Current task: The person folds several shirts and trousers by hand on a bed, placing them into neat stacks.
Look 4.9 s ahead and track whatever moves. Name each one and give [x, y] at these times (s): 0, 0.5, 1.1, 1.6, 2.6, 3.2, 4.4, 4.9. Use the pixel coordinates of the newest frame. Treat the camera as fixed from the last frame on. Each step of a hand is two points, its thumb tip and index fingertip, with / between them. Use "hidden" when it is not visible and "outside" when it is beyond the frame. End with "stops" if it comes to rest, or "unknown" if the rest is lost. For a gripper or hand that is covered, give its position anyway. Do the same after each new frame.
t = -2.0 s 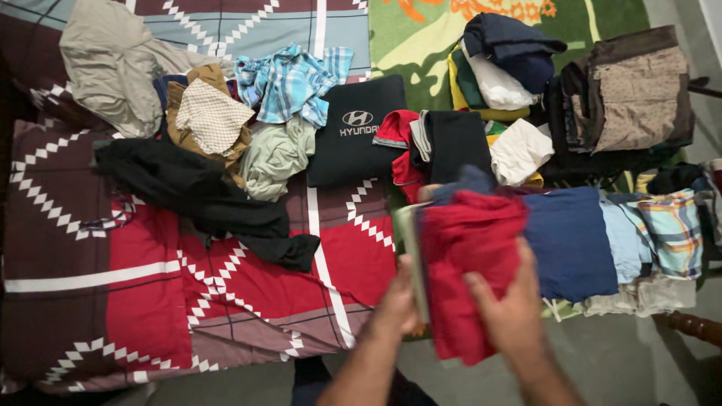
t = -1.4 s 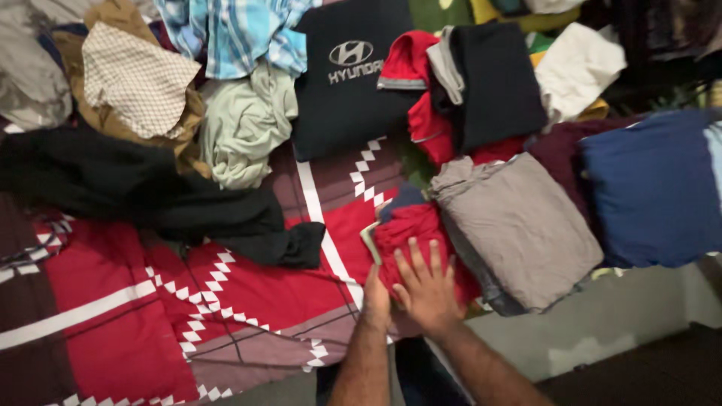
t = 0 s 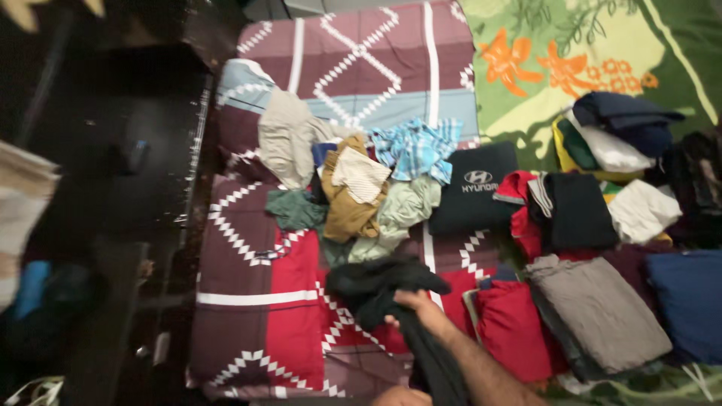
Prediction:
black trousers: [395, 302] [383, 300] [412, 265] [470, 281] [410, 140] [433, 158] [506, 62] [511, 108]
left hand: [393, 338]/[420, 336] [323, 296]/[336, 281] [379, 316]/[354, 271] [410, 346]/[399, 263] [357, 61]/outside unknown
right hand: [414, 284]/[391, 289] outside [457, 290]/[448, 256] [567, 346]/[540, 222] outside [572, 122]/outside unknown

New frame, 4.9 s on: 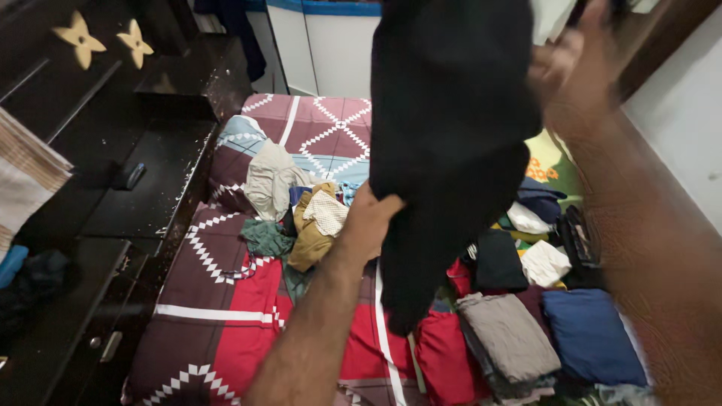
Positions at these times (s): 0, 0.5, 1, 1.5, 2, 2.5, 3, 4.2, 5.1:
black trousers: [451, 147] [406, 267] [413, 257] [405, 259] [397, 258] [418, 216] [381, 202] [404, 258] [427, 244]
left hand: [408, 202]/[414, 176] [383, 237]/[369, 189] [396, 251]/[397, 211] [381, 213]/[377, 188] [407, 216]/[396, 165] [427, 146]/[450, 110] [390, 94]/[407, 72] [317, 215]/[366, 231] [377, 202]/[388, 186]
right hand: [560, 41]/[496, 54] [445, 223]/[431, 222] [443, 233]/[442, 220] [434, 227]/[432, 185] [430, 219]/[430, 194] [435, 264]/[428, 223] [401, 266]/[391, 248] [423, 249]/[414, 228] [481, 231]/[469, 199]

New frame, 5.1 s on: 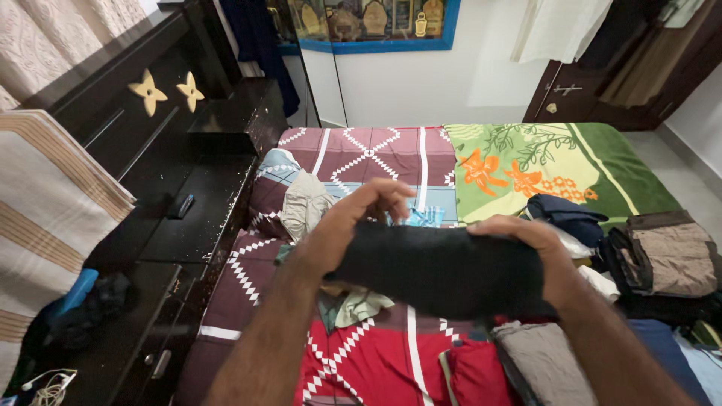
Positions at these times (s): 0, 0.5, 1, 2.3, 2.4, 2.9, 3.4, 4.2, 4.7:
black trousers: [440, 271] [460, 306] [469, 291] [536, 380] [555, 397] outside outside [567, 389] [566, 385]
left hand: [389, 230]/[399, 215] [404, 245]/[424, 229] [401, 236]/[413, 205] [506, 405]/[503, 375] outside/[520, 390] outside outside outside/[528, 393] outside/[518, 390]
right hand: [494, 256]/[481, 224] [541, 244]/[520, 244] [535, 211]/[534, 232] outside/[567, 382] outside/[586, 402] outside outside outside/[617, 398] outside/[624, 390]

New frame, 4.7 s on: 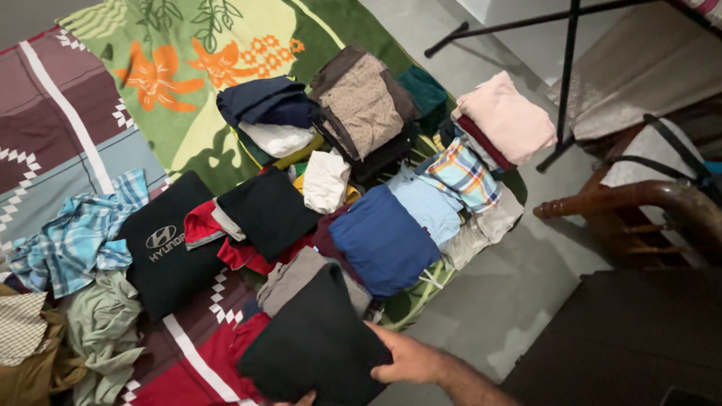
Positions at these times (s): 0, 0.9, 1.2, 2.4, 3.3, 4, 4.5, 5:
black trousers: [316, 344] [342, 361] [287, 405] [367, 231] [332, 241] [362, 231] [368, 236] [373, 241]
folded blue garment: [384, 240] [384, 240] [375, 233] [378, 280] [378, 280] [378, 280] [378, 280] hidden
left hand: [316, 380]/[301, 344] outside/[307, 391] outside [307, 345]/[310, 338] outside outside outside outside
right hand: [375, 375]/[352, 326] [373, 269]/[381, 232] [370, 238]/[364, 212] [358, 260]/[361, 215] [305, 300]/[322, 261] [374, 252]/[384, 251] [386, 256]/[388, 239] [389, 273]/[397, 254]

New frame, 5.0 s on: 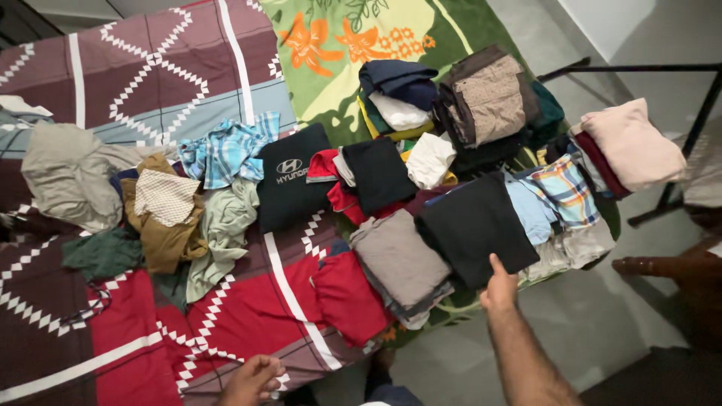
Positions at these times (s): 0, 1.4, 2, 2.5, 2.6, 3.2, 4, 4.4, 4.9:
black trousers: [477, 229] [459, 224] stops
khaki trousers with checked pocket lining: [165, 212] [205, 205] [238, 299] [241, 283] [246, 278] [178, 188] [170, 170] [81, 256] [194, 200]
left hand: [278, 362]/[281, 361] [210, 248]/[189, 239] [185, 350]/[150, 330] [111, 356]/[98, 341] [100, 372]/[100, 323] outside unknown
right hand: [495, 257]/[502, 246] [258, 288]/[269, 272] [241, 304]/[229, 295] [224, 263]/[187, 252] [199, 253]/[169, 228] [249, 94]/[245, 64] [132, 29]/[141, 28] unknown

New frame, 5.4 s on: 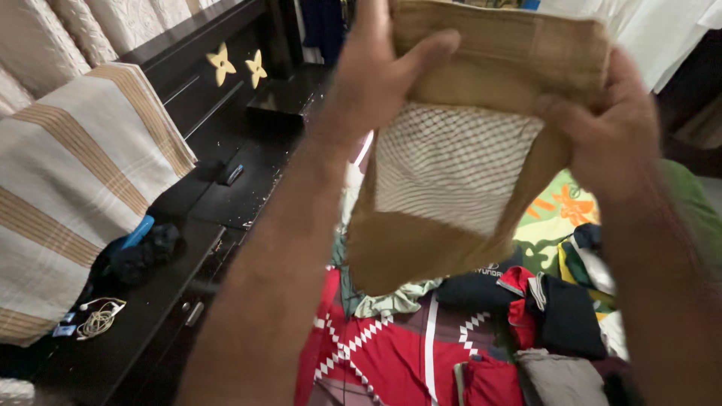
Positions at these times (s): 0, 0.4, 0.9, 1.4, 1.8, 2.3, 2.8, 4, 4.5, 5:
khaki trousers with checked pocket lining: [468, 152] [465, 157] [516, 194] [524, 173] [441, 294] [434, 299] [445, 254] [398, 334] [412, 313] [428, 336]
left hand: [448, 39]/outside [434, 56]/[409, 15] [452, 264]/[422, 193] [462, 221]/[468, 210] [426, 224]/[422, 230] [410, 261]/[410, 244] [402, 231]/[411, 207] [376, 296]/[373, 272] [366, 290]/[371, 285] [385, 312]/[384, 298]
right hand: [539, 106]/[582, 44] [510, 111]/[517, 62] [597, 25]/[605, 6] [706, 46]/[602, 54] [502, 290]/[475, 279] [500, 273]/[515, 259] [509, 257]/[514, 245] [460, 317]/[470, 286] [452, 325]/[457, 301] [493, 341]/[492, 331]

